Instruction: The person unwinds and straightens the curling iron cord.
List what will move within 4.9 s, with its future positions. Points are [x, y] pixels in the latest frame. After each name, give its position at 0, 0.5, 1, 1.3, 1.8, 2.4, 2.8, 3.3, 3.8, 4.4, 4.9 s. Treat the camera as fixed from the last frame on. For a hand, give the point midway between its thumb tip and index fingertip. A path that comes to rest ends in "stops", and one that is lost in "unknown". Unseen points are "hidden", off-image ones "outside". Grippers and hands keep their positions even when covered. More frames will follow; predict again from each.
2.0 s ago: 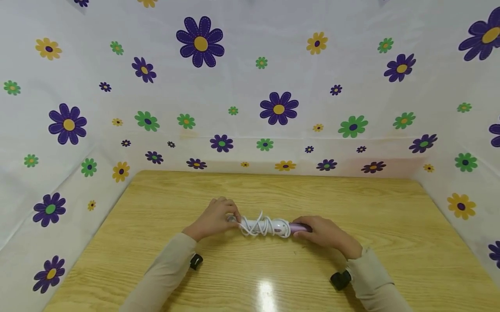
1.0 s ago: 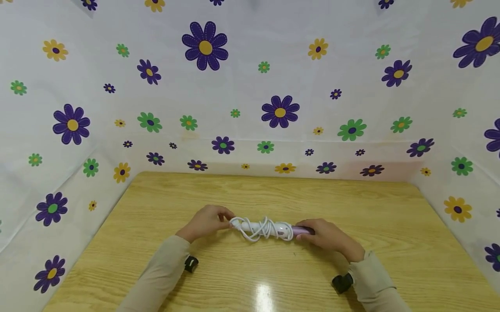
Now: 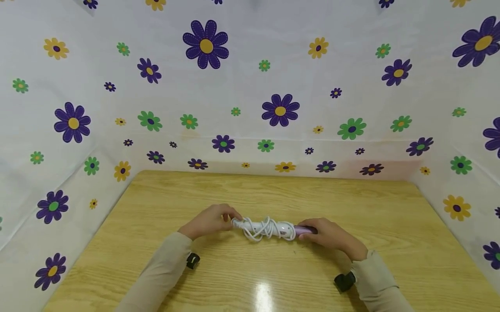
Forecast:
left hand: [241, 221] [242, 225] [246, 224] [248, 226] [248, 225] [249, 219] [256, 227] [248, 230] [233, 226] [231, 209] [225, 201]

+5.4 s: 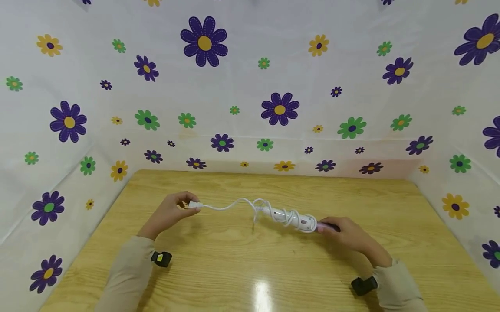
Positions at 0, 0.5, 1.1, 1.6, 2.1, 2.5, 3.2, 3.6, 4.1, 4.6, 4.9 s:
white and purple curling iron with cord: [302, 222] [309, 224] [308, 225] [309, 225] [311, 226] [312, 226] [314, 224] [316, 222] [317, 222] [313, 230] [313, 232]
left hand: [203, 206] [196, 213] [207, 211] [241, 209] [259, 210] [264, 210] [258, 201] [258, 206] [255, 209] [252, 202] [248, 195]
right hand: [316, 224] [323, 227] [322, 228] [323, 228] [324, 228] [326, 227] [327, 227] [329, 225] [331, 226] [328, 231] [326, 232]

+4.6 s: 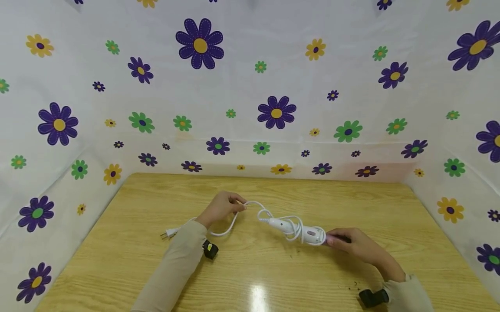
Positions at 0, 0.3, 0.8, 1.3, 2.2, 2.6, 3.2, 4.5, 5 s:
left hand: [248, 205] [244, 199] [238, 196] [228, 210] [243, 213] [256, 215] [264, 222] [255, 209] [253, 201]

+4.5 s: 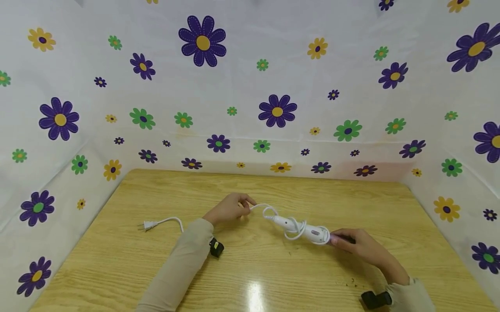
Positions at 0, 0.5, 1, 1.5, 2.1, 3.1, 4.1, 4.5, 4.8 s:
white and purple curling iron with cord: [314, 233] [309, 238] [309, 234] [317, 227] [326, 223] [333, 223] [330, 223] stops
left hand: [255, 207] [253, 198] [249, 195] [239, 198] [239, 207] [243, 208] [281, 206] [284, 209] [282, 213]
right hand: [328, 234] [324, 238] [323, 234] [330, 230] [339, 228] [347, 228] stops

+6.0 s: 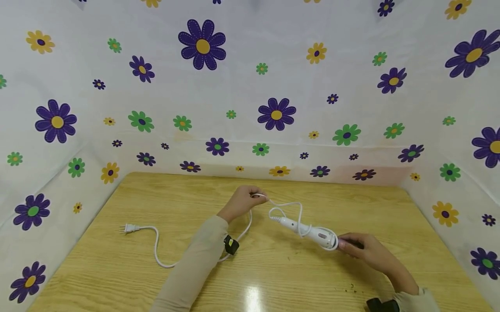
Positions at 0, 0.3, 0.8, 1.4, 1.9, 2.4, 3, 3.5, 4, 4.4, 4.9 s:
white and purple curling iron with cord: [322, 237] [321, 237] [324, 229] [330, 226] [329, 226] [329, 226] [331, 227] [326, 229] [319, 235] [317, 234] [321, 232]
left hand: [269, 198] [269, 197] [270, 214] [261, 227] [263, 221] [279, 211] [292, 215] [284, 213] [279, 199] [281, 198] [287, 213]
right hand: [336, 238] [335, 238] [338, 234] [344, 231] [343, 231] [343, 231] [345, 231] [341, 231] [335, 234] stops

